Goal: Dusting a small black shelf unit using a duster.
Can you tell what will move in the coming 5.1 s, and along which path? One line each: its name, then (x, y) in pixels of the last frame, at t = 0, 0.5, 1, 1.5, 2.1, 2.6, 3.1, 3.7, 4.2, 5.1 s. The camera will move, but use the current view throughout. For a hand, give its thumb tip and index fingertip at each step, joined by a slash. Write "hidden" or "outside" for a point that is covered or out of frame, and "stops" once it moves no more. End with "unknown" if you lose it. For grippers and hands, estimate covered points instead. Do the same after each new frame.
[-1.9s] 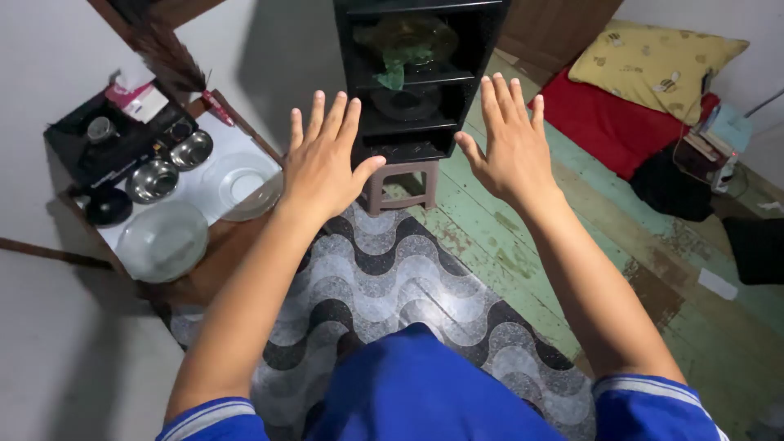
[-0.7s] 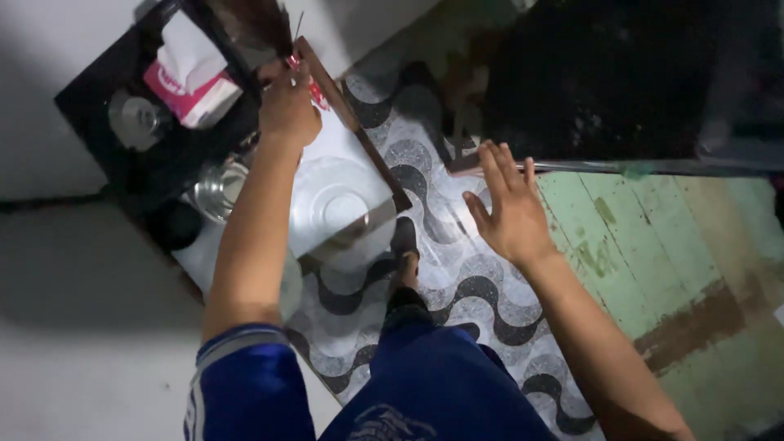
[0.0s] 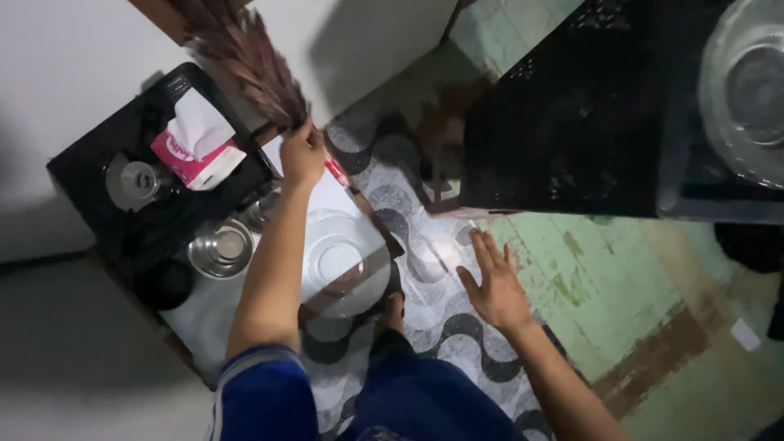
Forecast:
brown feather duster with red handle: (267, 83) (430, 256) (617, 374) outside (753, 132) outside outside (683, 266) outside outside
left hand: (314, 132)/(312, 116) (457, 301)/(459, 275) (549, 399)/(568, 364) (627, 255)/(656, 216) (624, 196)/(621, 166) (645, 203)/(646, 166) (719, 246)/(746, 195) (705, 239)/(737, 187) (739, 224)/(746, 188) (760, 217)/(771, 208)
right hand: (456, 271)/(471, 231) (466, 346)/(473, 307) (574, 432)/(594, 400) (711, 325)/(724, 292) (700, 250)/(714, 210) (739, 261)/(759, 219) outside (657, 301)/(651, 282) (760, 282)/(766, 255) outside

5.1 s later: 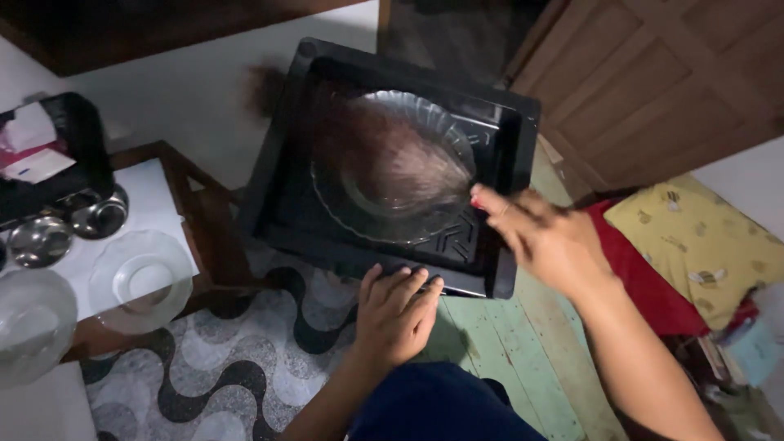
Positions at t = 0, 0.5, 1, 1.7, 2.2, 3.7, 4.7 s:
brown feather duster with red handle: (398, 159) (449, 107) (508, 129) (530, 181) (484, 103) (477, 147) (485, 128)
left hand: (436, 293)/(440, 285) (458, 280)/(450, 269) (533, 272)/(507, 255) (533, 242)/(522, 249) (539, 205)/(497, 194) (536, 205)/(513, 197) (518, 214)/(498, 205)
right hand: (490, 226)/(477, 194) (559, 162)/(526, 154) (606, 174)/(601, 165) (624, 169)/(605, 163) (578, 104)/(564, 95) (529, 80)/(517, 85) (526, 79)/(510, 82)

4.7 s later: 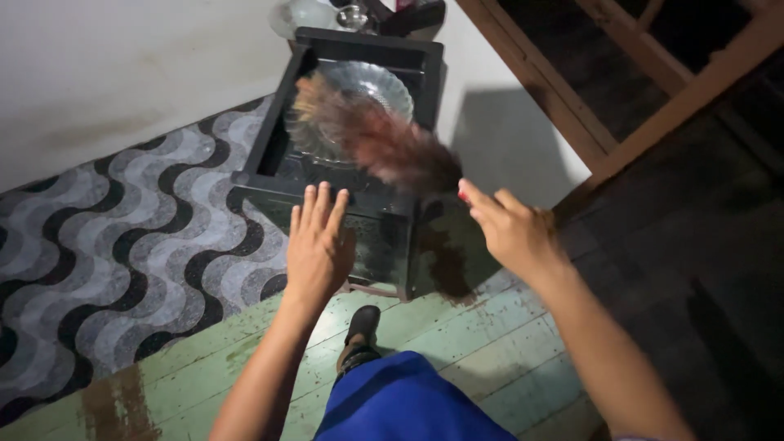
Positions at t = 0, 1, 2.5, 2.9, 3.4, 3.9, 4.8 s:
brown feather duster with red handle: (398, 149) (398, 183) (386, 166) (368, 160) (395, 149) (394, 138) (452, 128)
left hand: (349, 235)/(344, 193) (338, 232)/(333, 196) (306, 255)/(302, 201) (302, 250)/(296, 197) (311, 247)/(306, 195) (316, 250)/(310, 198) (316, 252)/(312, 198)
right hand: (474, 212)/(460, 184) (488, 240)/(470, 212) (443, 257)/(437, 225) (426, 257)/(419, 224) (440, 256)/(436, 224) (442, 255)/(438, 218) (475, 233)/(479, 198)

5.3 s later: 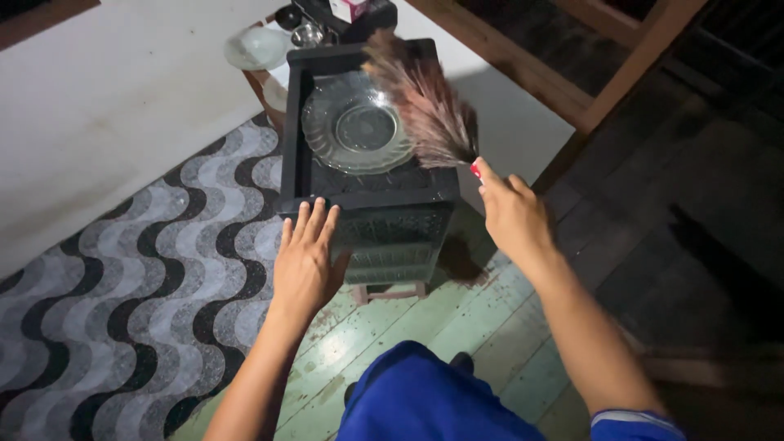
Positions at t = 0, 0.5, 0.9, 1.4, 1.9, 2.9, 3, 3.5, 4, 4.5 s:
brown feather duster with red handle: (432, 114) (393, 114) (354, 150) (383, 128) (392, 122) (380, 131) (346, 150) (381, 90) (414, 88) (409, 84)
left hand: (348, 256)/(336, 207) (340, 233)/(318, 170) (353, 235)/(331, 169) (353, 244)/(335, 184) (324, 268)/(301, 209) (274, 301)/(250, 250) (274, 298)/(251, 249) (257, 239)/(234, 190) (281, 179)/(277, 132) (280, 121)/(292, 83)
right hand: (484, 191)/(477, 161) (453, 179)/(442, 152) (435, 216)/(418, 187) (453, 206)/(441, 175) (457, 206)/(450, 176) (436, 221)/(432, 191) (413, 230)/(404, 200) (429, 190)/(429, 157) (449, 184)/(452, 155) (410, 178)/(421, 155)

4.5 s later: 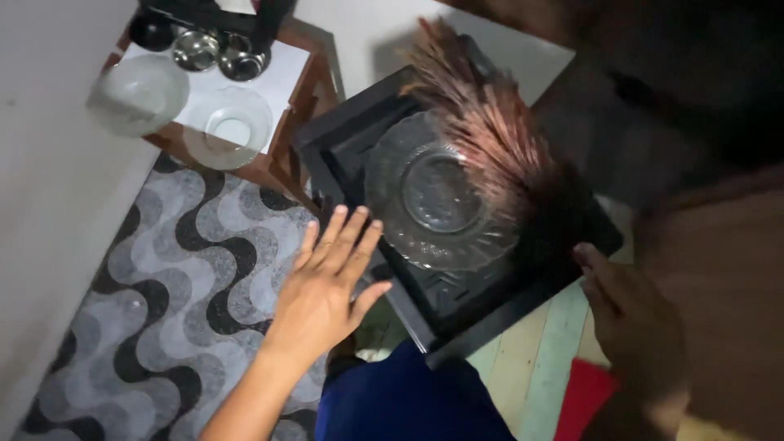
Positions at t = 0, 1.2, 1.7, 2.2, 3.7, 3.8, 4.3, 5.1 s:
brown feather duster with red handle: (505, 149) (419, 314) (416, 355) (391, 260) (366, 189) (399, 221) (386, 181) (405, 239)
left hand: (394, 285)/(378, 224) (333, 252)/(354, 209) (353, 244)/(377, 204) (314, 223)/(347, 193) (316, 186)/(337, 163) stops
right hand: (585, 281)/(584, 247) outside/(408, 429) outside (309, 372)/(340, 354) (303, 300)/(334, 276) (325, 321)/(359, 299) (322, 288)/(355, 262) (316, 332)/(356, 314)

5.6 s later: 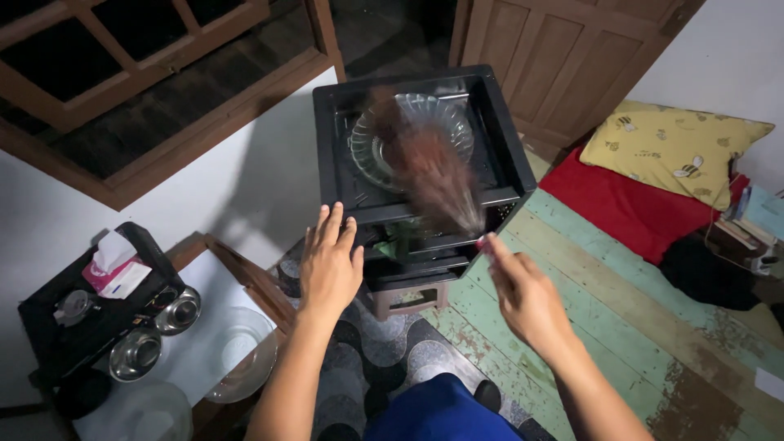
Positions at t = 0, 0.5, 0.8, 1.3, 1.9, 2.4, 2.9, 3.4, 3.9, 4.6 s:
brown feather duster with red handle: (435, 175) (423, 174) (463, 154) (463, 201) (416, 248) (479, 236) (447, 241) (413, 247) (423, 244) (463, 257)
right hand: (493, 275)/(489, 236) (475, 271)/(474, 232) (504, 241)/(504, 210) (496, 300)/(499, 278) (455, 303)/(455, 281) (488, 292)/(497, 274) (460, 302)/(468, 276) (447, 308)/(448, 285) (449, 300)/(451, 271) (492, 324)/(496, 304)

